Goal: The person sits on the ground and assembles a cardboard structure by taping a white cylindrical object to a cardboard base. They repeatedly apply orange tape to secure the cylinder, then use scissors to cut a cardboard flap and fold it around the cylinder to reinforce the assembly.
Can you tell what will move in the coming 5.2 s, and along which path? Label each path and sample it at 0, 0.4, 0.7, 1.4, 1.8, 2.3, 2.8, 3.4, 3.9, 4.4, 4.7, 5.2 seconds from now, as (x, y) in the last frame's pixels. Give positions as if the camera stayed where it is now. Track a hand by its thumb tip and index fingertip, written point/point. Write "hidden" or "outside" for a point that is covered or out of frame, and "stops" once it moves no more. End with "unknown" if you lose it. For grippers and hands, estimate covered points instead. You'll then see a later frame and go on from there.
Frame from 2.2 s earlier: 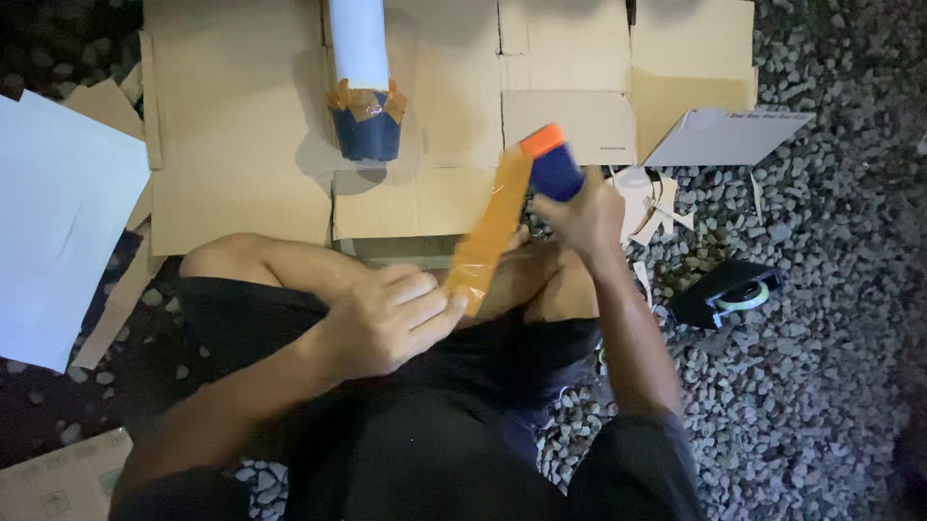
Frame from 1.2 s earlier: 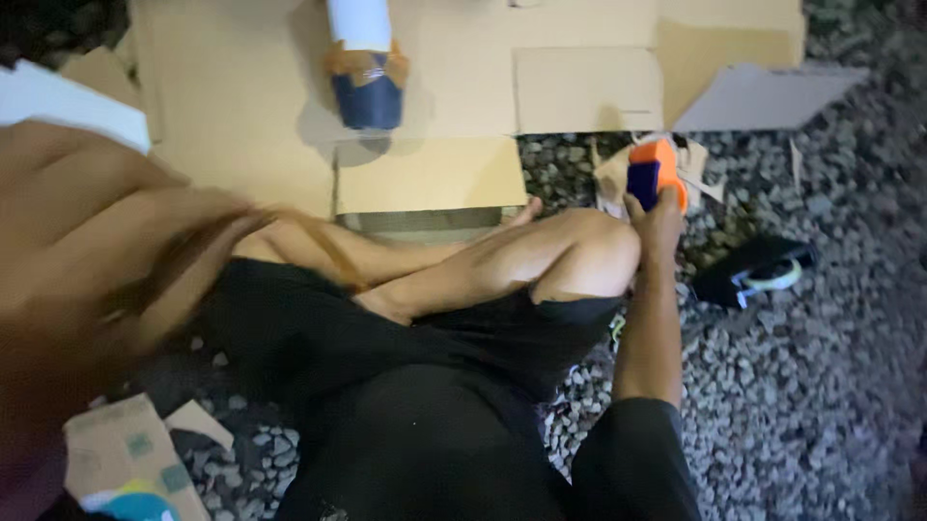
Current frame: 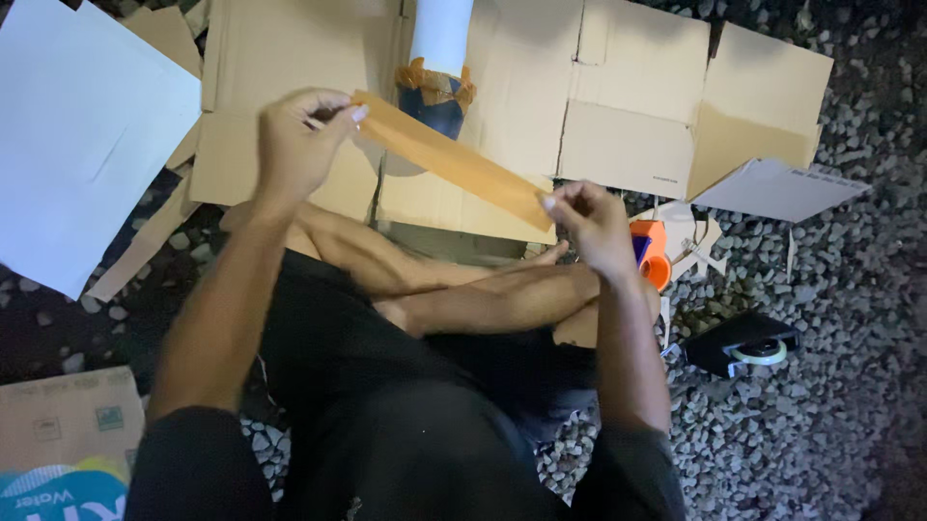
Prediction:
strip of orange-brown tape: (452, 161) (436, 127) (440, 130) (398, 118) (390, 113) (390, 111) (415, 127) (433, 132) (428, 131) stops
left hand: (362, 108)/(356, 103) (360, 83)/(350, 81) (362, 78)/(353, 78) (371, 84)/(365, 79) (372, 75)/(365, 63) (371, 76)/(365, 69) (373, 81)/(371, 66) (377, 79)/(353, 32) (377, 81)/(354, 40) (376, 95)/(384, 71) (382, 111)/(391, 82) (400, 119)/(391, 68)
right hand: (546, 199)/(552, 204) (507, 126)/(523, 133) (504, 119)/(518, 127) (396, 84)/(415, 81) (379, 79)/(395, 79) (374, 78)/(393, 76) (418, 102)/(438, 99) (463, 106)/(478, 112) (454, 102)/(469, 103) (453, 101)/(466, 102) stops

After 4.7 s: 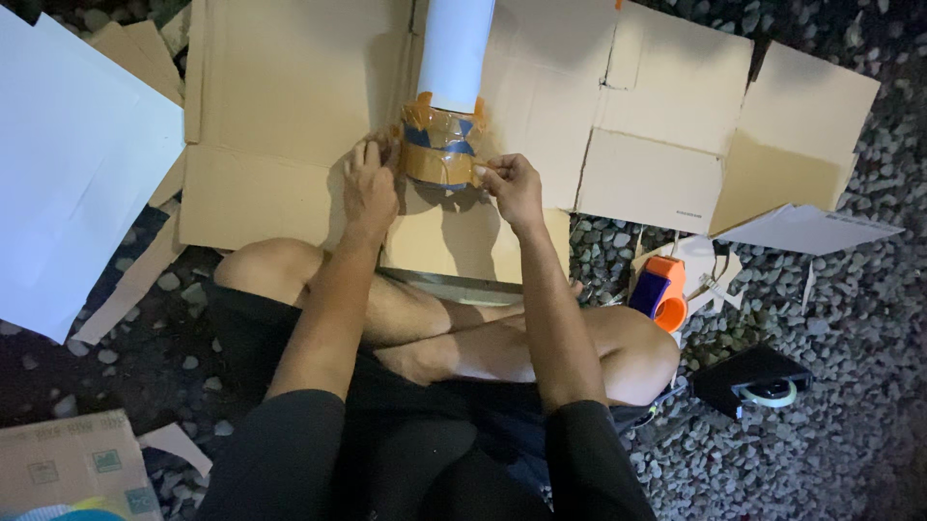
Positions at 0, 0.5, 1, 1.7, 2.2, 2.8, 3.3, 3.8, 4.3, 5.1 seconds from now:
orange and blue tape dispenser: (660, 292) (660, 292) (660, 292) (660, 292) (660, 292) (660, 292) (660, 292) (660, 292) (674, 294) (756, 375)
left hand: (391, 163)/(401, 130) (411, 171)/(402, 116) (473, 170)/(380, 107) (471, 159)/(397, 114) (462, 159)/(396, 109) (457, 198)/(386, 119) (460, 201)/(400, 112) (477, 212)/(411, 133) (501, 306)/(505, 285) (558, 344)/(567, 318)
right hand: (471, 157)/(485, 156) (468, 155)/(481, 150) (472, 156)/(485, 154) (497, 143)/(512, 139) (427, 155)/(471, 143) (415, 150)/(456, 152) (422, 157)/(471, 150) (707, 249)/(710, 264) (696, 298)/(725, 312) (731, 427)/(784, 386)

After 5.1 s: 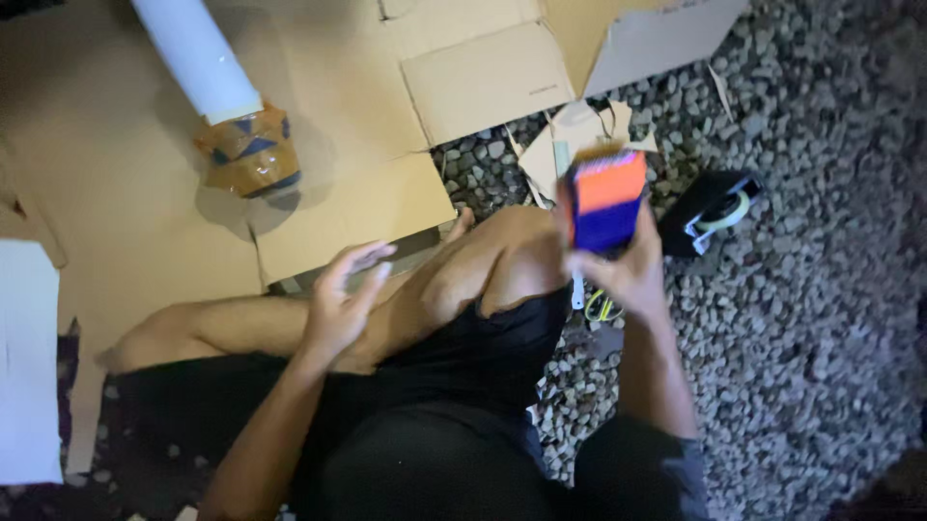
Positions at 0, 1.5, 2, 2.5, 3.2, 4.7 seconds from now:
orange and blue tape dispenser: (605, 200) (494, 246) (559, 117) (560, 175) (569, 180) (569, 180)
strip of orange-brown tape: hidden (283, 295) (345, 323) (285, 279) (291, 197) (269, 144)
left hand: (384, 270)/(384, 243) (189, 317)/(177, 325) (319, 334)/(302, 341) (241, 280)/(215, 289) (209, 211)/(192, 210) (272, 156)/(214, 115)
right hand: (566, 260)/(605, 195) (458, 308)/(500, 262) (520, 148)/(568, 136) (548, 173)/(575, 155) (359, 181)/(369, 181) (282, 130)/(313, 128)

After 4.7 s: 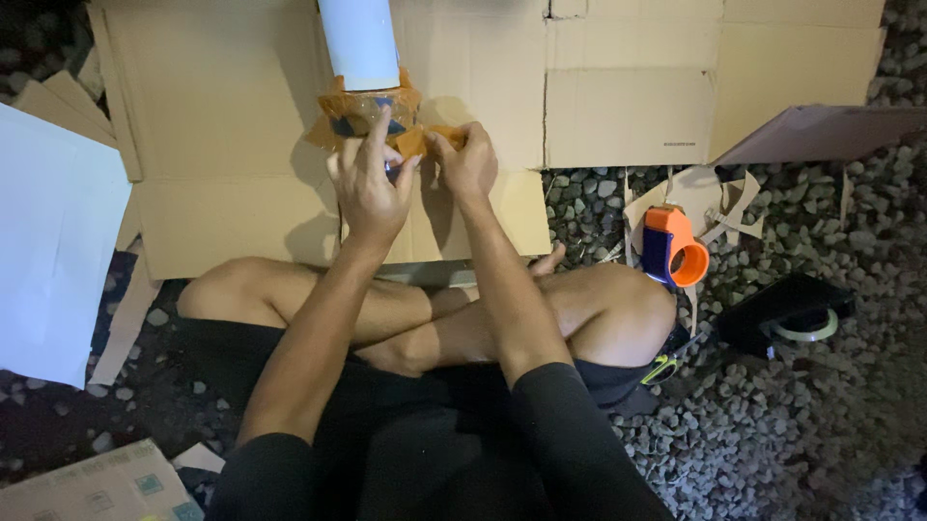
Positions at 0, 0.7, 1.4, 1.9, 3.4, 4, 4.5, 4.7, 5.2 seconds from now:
strip of orange-brown tape: (413, 142) (401, 145) (400, 144) (395, 146) (390, 146) stops
left hand: (416, 158)/(383, 108) (390, 157)/(329, 106) (413, 135)/(305, 97) (415, 131)/(312, 93) (414, 132)/(305, 92) (416, 130)/(304, 87) (410, 135)/(291, 90) (404, 160)/(287, 105) (390, 197)/(305, 109)
right hand: (425, 125)/(455, 131) (421, 123)/(450, 128) (418, 123)/(447, 128) (420, 122)/(439, 125) (431, 101)/(456, 111) (381, 165)/(407, 106) (382, 174)/(404, 116) (378, 179)/(399, 120) (380, 181)/(396, 123)

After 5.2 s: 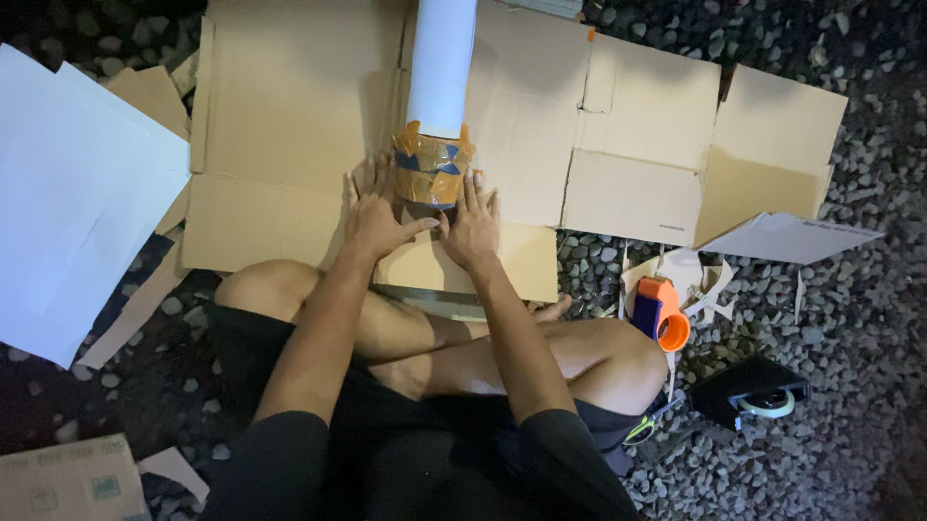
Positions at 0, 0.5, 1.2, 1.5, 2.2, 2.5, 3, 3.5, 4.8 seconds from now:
orange and blue tape dispenser: (659, 314) (659, 314) (659, 314) (659, 314) (741, 369) (580, 407) (536, 420) (602, 411) (669, 248)
strip of orange-brown tape: hidden hidden hidden hidden hidden hidden hidden (428, 406) (544, 502)
left hand: (448, 225)/(391, 140) (451, 224)/(397, 139) (418, 300)/(423, 293) (503, 356)/(508, 337) (504, 350)/(505, 324) (565, 466)/(578, 421) (498, 472)/(502, 464) (296, 361)/(290, 377) (464, 514)/(466, 515)
right hand: (435, 210)/(459, 165) (435, 210)/(460, 162) (756, 330)/(747, 344) (684, 349)/(704, 353) (720, 398)/(760, 372) (598, 487)/(635, 451) (536, 512)/(577, 488) (599, 483)/(652, 475) (657, 283)/(688, 290)

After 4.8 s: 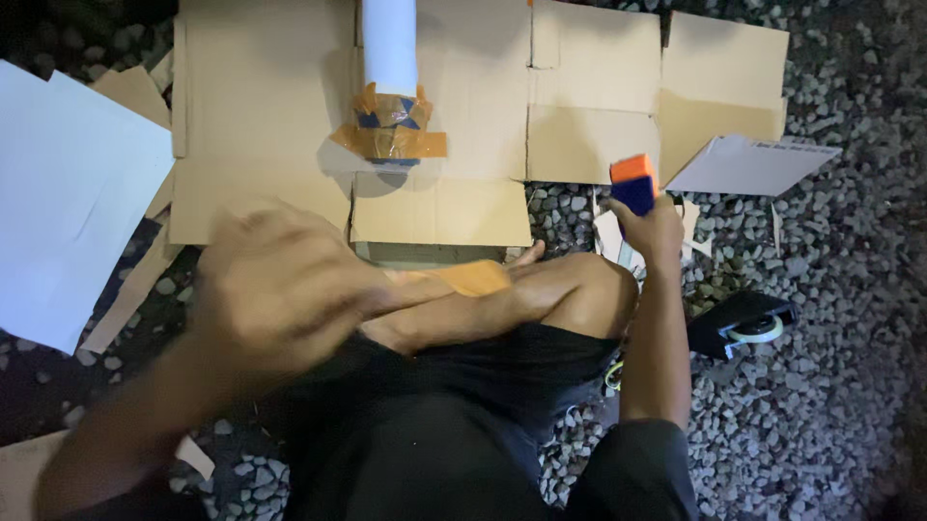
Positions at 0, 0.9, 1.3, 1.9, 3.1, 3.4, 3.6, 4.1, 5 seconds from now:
orange and blue tape dispenser: (633, 187) (622, 262) (622, 262) (622, 262) hidden hidden hidden hidden hidden
strip of orange-brown tape: (452, 279) (428, 219) (378, 209) (358, 70) (358, 32) (356, 32) (345, 29) (340, 28) (366, 36)
left hand: (382, 297)/(377, 284) (367, 216)/(345, 203) (285, 179)/(257, 168) (232, 30)/(222, 21) (341, 49)/(333, 48) (341, 44)/(333, 44) (340, 42)/(333, 44) (336, 40)/(333, 41) (345, 50)/(339, 50)
right hand: (612, 201)/(645, 205) (482, 318)/(525, 223) (449, 254)/(453, 234) (496, 111)/(498, 107) outside outside outside outside (373, 1)/outside

